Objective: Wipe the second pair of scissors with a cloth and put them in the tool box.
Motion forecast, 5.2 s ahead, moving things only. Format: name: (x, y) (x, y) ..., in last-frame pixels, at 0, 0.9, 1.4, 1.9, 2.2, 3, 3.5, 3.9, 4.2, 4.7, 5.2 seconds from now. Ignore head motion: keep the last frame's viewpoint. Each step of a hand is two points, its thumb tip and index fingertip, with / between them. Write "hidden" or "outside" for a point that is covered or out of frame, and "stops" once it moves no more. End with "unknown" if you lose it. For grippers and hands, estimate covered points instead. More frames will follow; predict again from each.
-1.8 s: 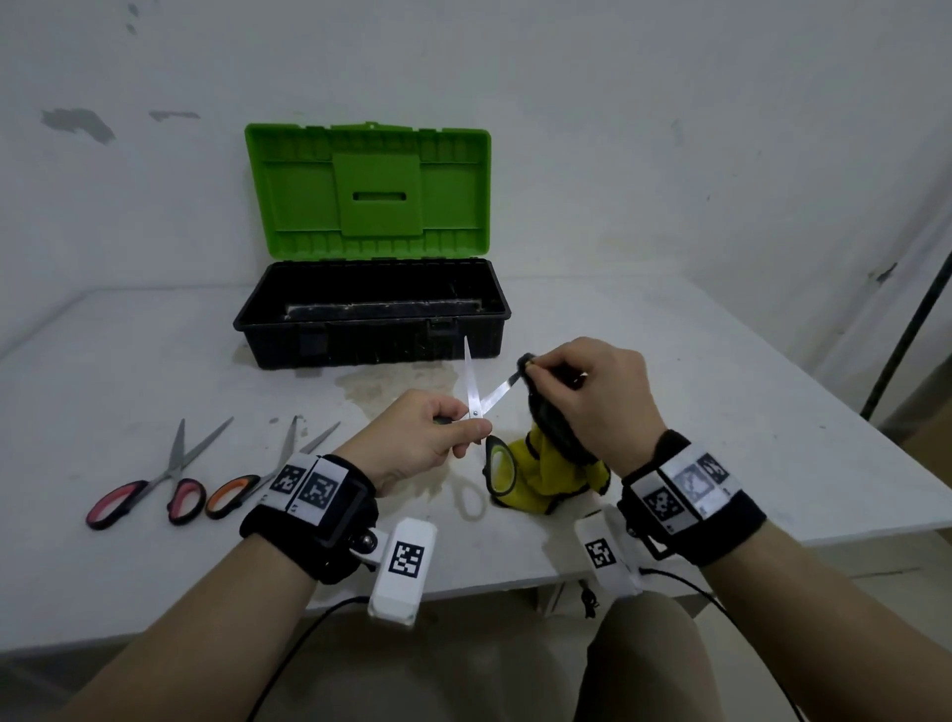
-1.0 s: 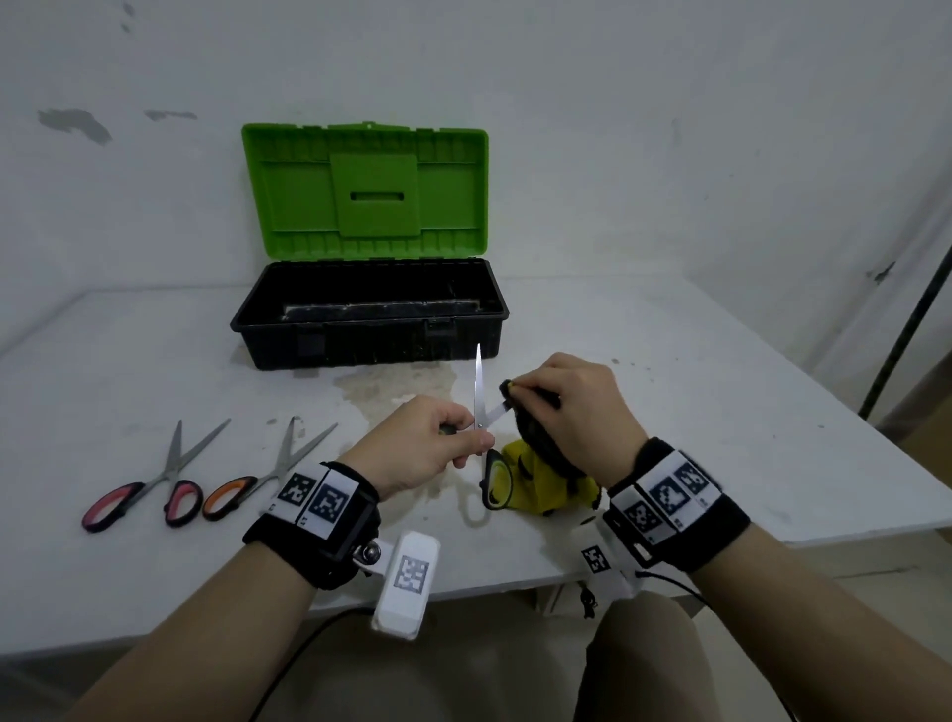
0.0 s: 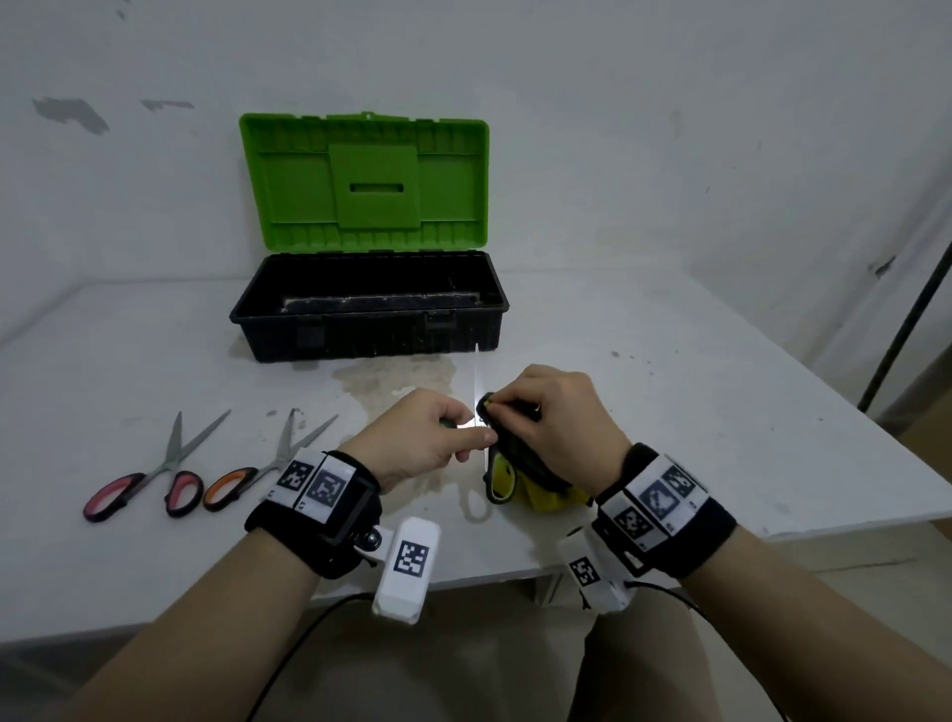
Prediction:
green and black handled scissors: (480, 423) (459, 391) (449, 395) (460, 401) (462, 398) (474, 400) (473, 396) (476, 392) (473, 390) (464, 393) (462, 399)
yellow and grey cloth: (537, 467) (536, 449) (517, 454) (532, 448) (517, 455) (543, 444) (537, 448) (530, 448) (546, 441) (553, 439) (516, 464)
left hand: (496, 433)/(467, 450) (438, 353)/(441, 367) (424, 337)/(428, 346) (416, 341)/(422, 350) (426, 335)/(431, 343) (431, 338)/(439, 349) (430, 337)/(439, 349) (436, 333)/(443, 343) (426, 333)/(436, 344) (414, 338)/(425, 351) (432, 341)/(444, 357)
right hand: (493, 408)/(489, 407) (513, 376)/(511, 377) (480, 385)/(480, 382) (517, 367)/(507, 368) (483, 392)/(479, 391) (538, 353)/(535, 353) (527, 366)/(517, 361) (511, 366)/(509, 367) (543, 345)/(540, 346) (557, 346)/(554, 350) (474, 400)/(471, 402)

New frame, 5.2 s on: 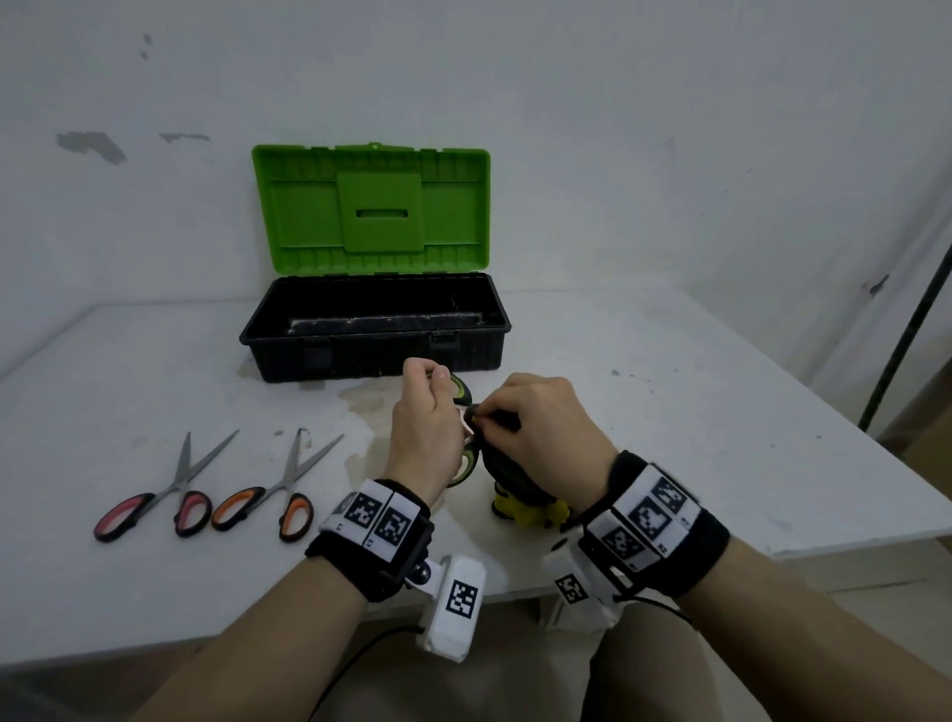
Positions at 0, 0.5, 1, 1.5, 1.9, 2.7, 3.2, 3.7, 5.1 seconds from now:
green and black handled scissors: (467, 418) (466, 417) (451, 415) (458, 413) (459, 416) (470, 414) (464, 407) (467, 409) (490, 371)
yellow and grey cloth: (521, 482) (526, 482) (511, 477) (509, 479) (511, 479) (519, 481) (538, 467) (522, 472) (534, 479)
left hand: (437, 361)/(449, 377) (423, 359)/(436, 374) (418, 352)/(432, 370) (434, 360)/(448, 385) (435, 363)/(449, 385) (435, 358)/(447, 379) (414, 353)/(433, 373) (422, 350)/(436, 372) (431, 351)/(450, 359)
right hand: (479, 420)/(475, 421) (482, 417)/(482, 423) (468, 410)/(466, 416) (462, 415)/(458, 419) (472, 411)/(472, 420) (492, 405)/(491, 415) (524, 385)/(522, 399) (500, 401)/(497, 408) (501, 398)/(502, 410)

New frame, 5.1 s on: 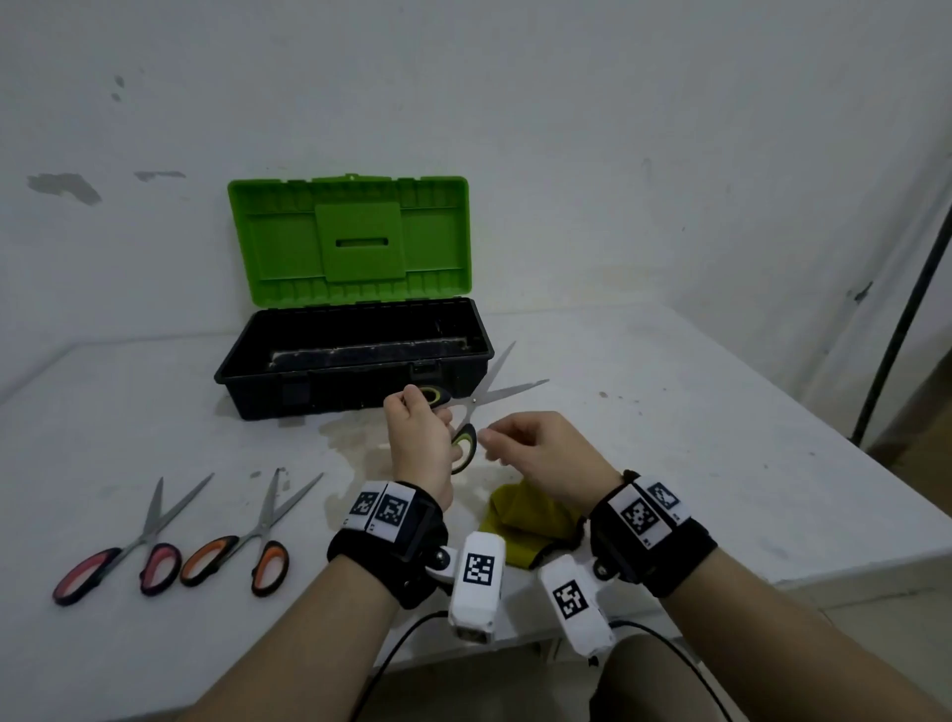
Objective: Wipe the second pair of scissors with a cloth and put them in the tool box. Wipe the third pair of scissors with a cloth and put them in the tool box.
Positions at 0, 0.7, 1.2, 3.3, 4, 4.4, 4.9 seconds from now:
green and black handled scissors: (470, 403) (461, 395) (452, 385) hidden hidden hidden hidden
orange and black handled scissors: (260, 531) (260, 531) (260, 531) (260, 531) (260, 531) (261, 530) (361, 462)
yellow and grey cloth: (531, 521) (531, 521) (531, 521) (531, 521) (531, 521) (528, 514) (525, 488)
left hand: (408, 386)/(429, 392) (437, 418)/(434, 422) (440, 421)/(433, 423) (226, 353)/(239, 357) (256, 513)/(252, 486) (246, 536)/(236, 535) (375, 480)/(356, 491)
right hand: (481, 432)/(483, 444) (478, 409)/(474, 414) (464, 396)/(475, 410) (384, 355)/(404, 359) (453, 426)/(466, 431) (510, 461)/(556, 461) (518, 422)/(537, 414)

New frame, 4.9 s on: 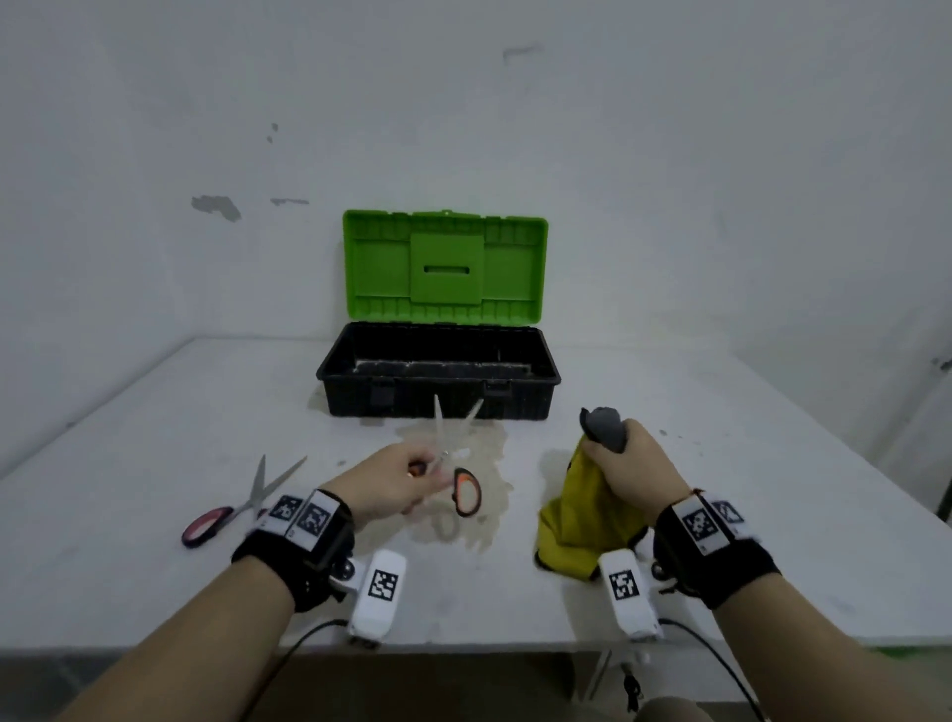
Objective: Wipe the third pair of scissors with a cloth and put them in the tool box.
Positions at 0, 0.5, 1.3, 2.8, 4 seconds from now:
orange and black handled scissors: (443, 459) (501, 471) (508, 471) (526, 467) (528, 464)
yellow and grey cloth: (589, 503) (568, 504) (553, 514) (583, 504) (568, 505)
left hand: (452, 477)/(437, 484) (508, 474)/(488, 486) (517, 473)/(492, 491) (535, 476)/(510, 487) (537, 473)/(510, 486)
right hand: (585, 443)/(602, 438) (572, 450)/(574, 460) (526, 468)/(533, 444) (592, 434)/(594, 428) (557, 446)/(556, 439)

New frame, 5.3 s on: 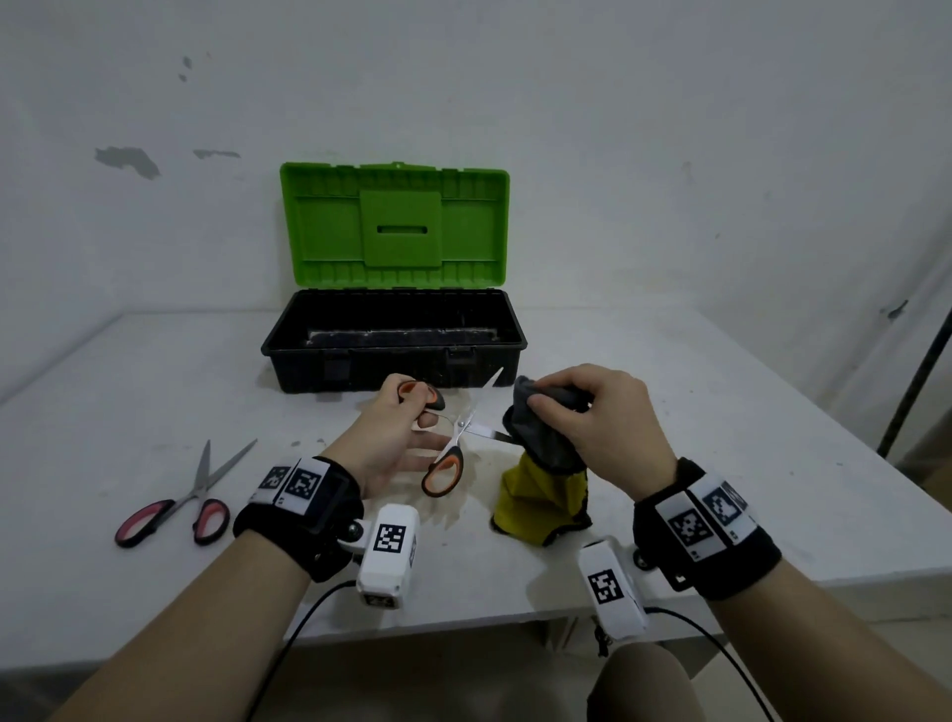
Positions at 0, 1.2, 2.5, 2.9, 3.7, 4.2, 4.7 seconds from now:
orange and black handled scissors: (458, 427) (433, 440) (446, 455) (461, 463) (437, 434) (442, 433) (432, 429)
yellow and grey cloth: (543, 470) (530, 476) (501, 485) (507, 490) (537, 484) stops
left hand: (424, 385)/(434, 398) (411, 377)/(425, 397) (436, 387)/(444, 418) (455, 394)/(468, 417) (404, 391)/(415, 403) (409, 402)/(419, 415) (390, 390)/(403, 404)
right hand: (536, 396)/(535, 390) (515, 413)/(510, 405) (487, 454)/(482, 433) (488, 458)/(474, 418) (537, 430)/(531, 414) (542, 430)/(536, 416) (533, 435)/(523, 415)

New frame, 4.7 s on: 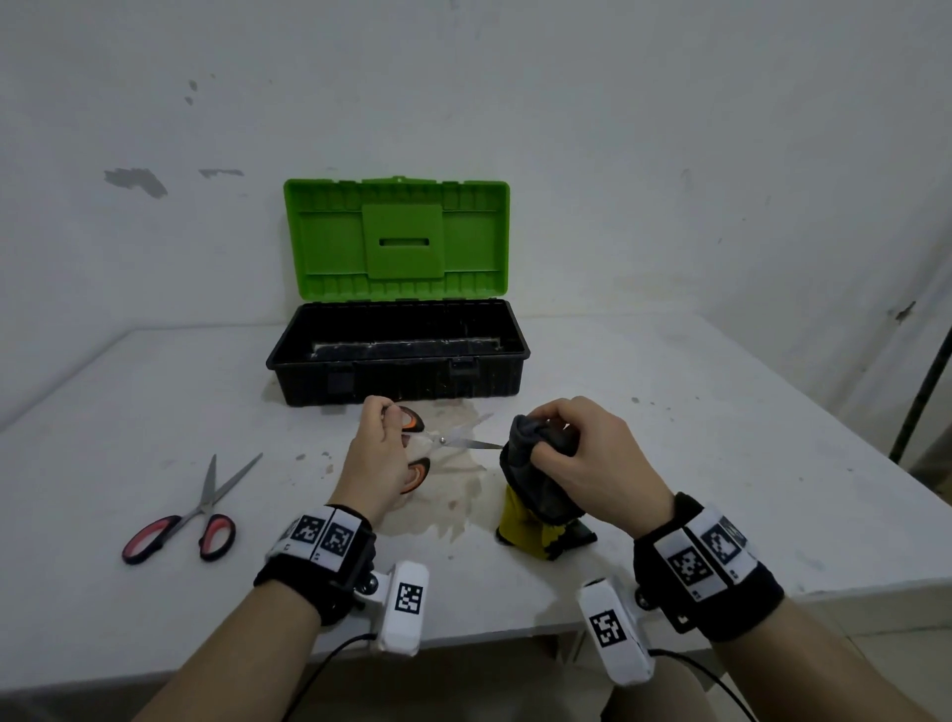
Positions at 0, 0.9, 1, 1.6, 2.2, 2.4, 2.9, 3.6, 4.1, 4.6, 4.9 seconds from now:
orange and black handled scissors: (436, 441) (464, 447) (467, 447) (461, 431) (450, 436) (448, 441) (458, 437) (464, 440) (473, 442) stops
yellow and grey cloth: (538, 491) (518, 489) (520, 491) (547, 480) (546, 471) (528, 487) (526, 475) (537, 473) (541, 476) (531, 479) (525, 486)
left hand: (393, 402)/(407, 417) (429, 392)/(443, 402) (432, 392)/(447, 405) (408, 404)/(431, 403) (413, 401)/(429, 437) (431, 410)/(451, 422) (456, 418)/(467, 435) (453, 425)/(460, 444) (463, 429)/(468, 449) (465, 427)/(470, 448) (463, 421)/(472, 440)
right hand: (537, 445)/(527, 426) (502, 440)/(495, 419) (505, 438)/(498, 422) (562, 412)/(559, 405) (552, 400)/(546, 376) (515, 431)/(505, 416) (516, 424)/(517, 415) (539, 403)/(535, 398) (546, 399)/(545, 398) (524, 413)/(525, 411) (506, 433)/(505, 428)

